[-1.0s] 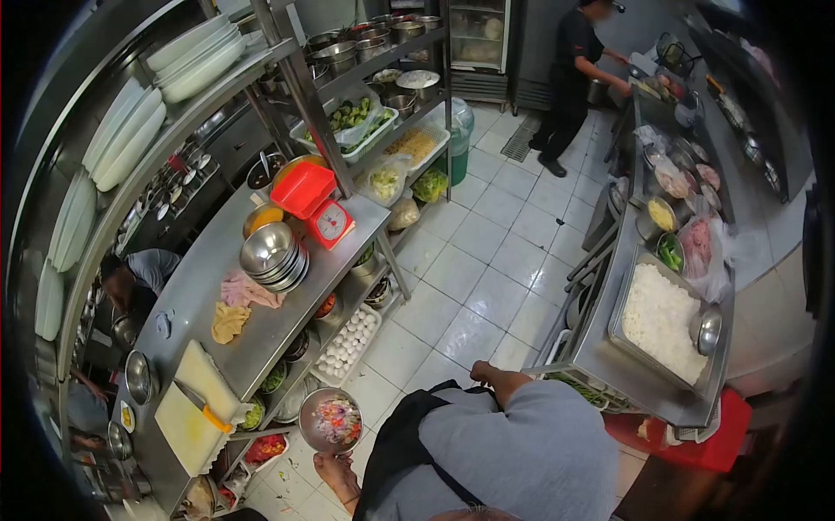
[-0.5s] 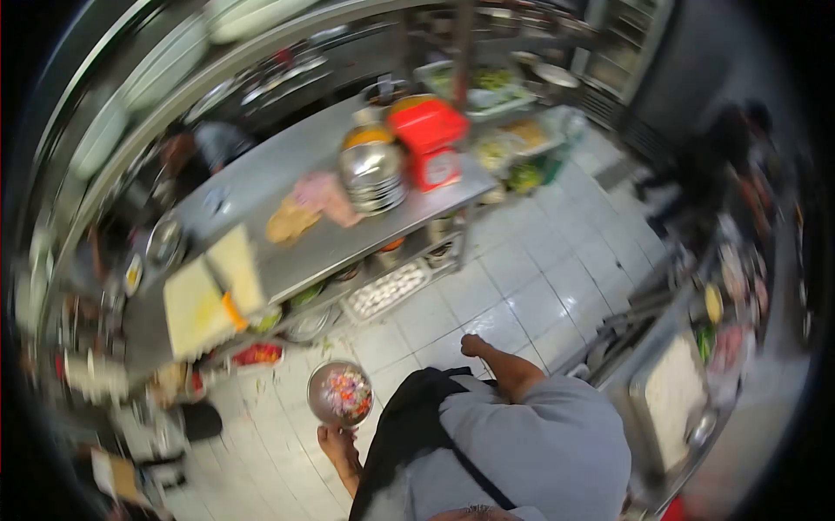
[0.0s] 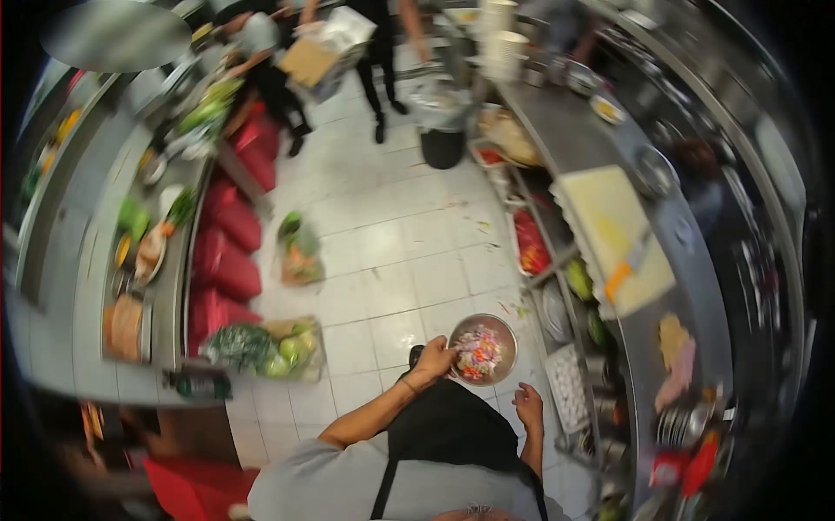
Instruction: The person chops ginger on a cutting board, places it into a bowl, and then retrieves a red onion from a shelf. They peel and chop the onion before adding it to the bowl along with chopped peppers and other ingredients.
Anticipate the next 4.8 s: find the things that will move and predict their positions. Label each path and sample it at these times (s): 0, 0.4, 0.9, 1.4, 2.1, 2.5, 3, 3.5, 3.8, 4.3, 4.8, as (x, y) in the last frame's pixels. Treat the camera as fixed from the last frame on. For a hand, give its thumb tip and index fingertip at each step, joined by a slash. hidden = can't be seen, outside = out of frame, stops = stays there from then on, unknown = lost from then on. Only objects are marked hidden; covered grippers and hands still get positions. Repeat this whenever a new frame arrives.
steel bowl of chopped vegetables: (481, 349) (420, 305) (402, 289) (442, 245) (446, 181) (412, 127) (416, 87) (381, 65) (342, 58) (319, 51) (299, 53)
small vegetable scraps: hidden hidden (470, 313) (489, 260) (496, 169) (465, 133) hidden hidden hidden hidden hidden
left hand: (454, 350)/(451, 352) (393, 305)/(391, 312) (376, 291)/(373, 297) (413, 248)/(410, 253) (421, 188)/(419, 189) (397, 133)/(397, 135) (404, 92)/(400, 93) (374, 69)/(373, 71) (337, 63)/(336, 63) (311, 56)/(312, 56) (291, 57)/(292, 57)
right hand: (517, 391)/(519, 382) (483, 336)/(485, 328) (465, 314)/(467, 306) (488, 263)/(490, 256) (497, 174)/(497, 171) (464, 132)/(464, 133) (443, 100)/(443, 102) (390, 59)/(387, 62) (400, 81)/(401, 84) (399, 76)/(403, 81) (310, 46)/(309, 54)

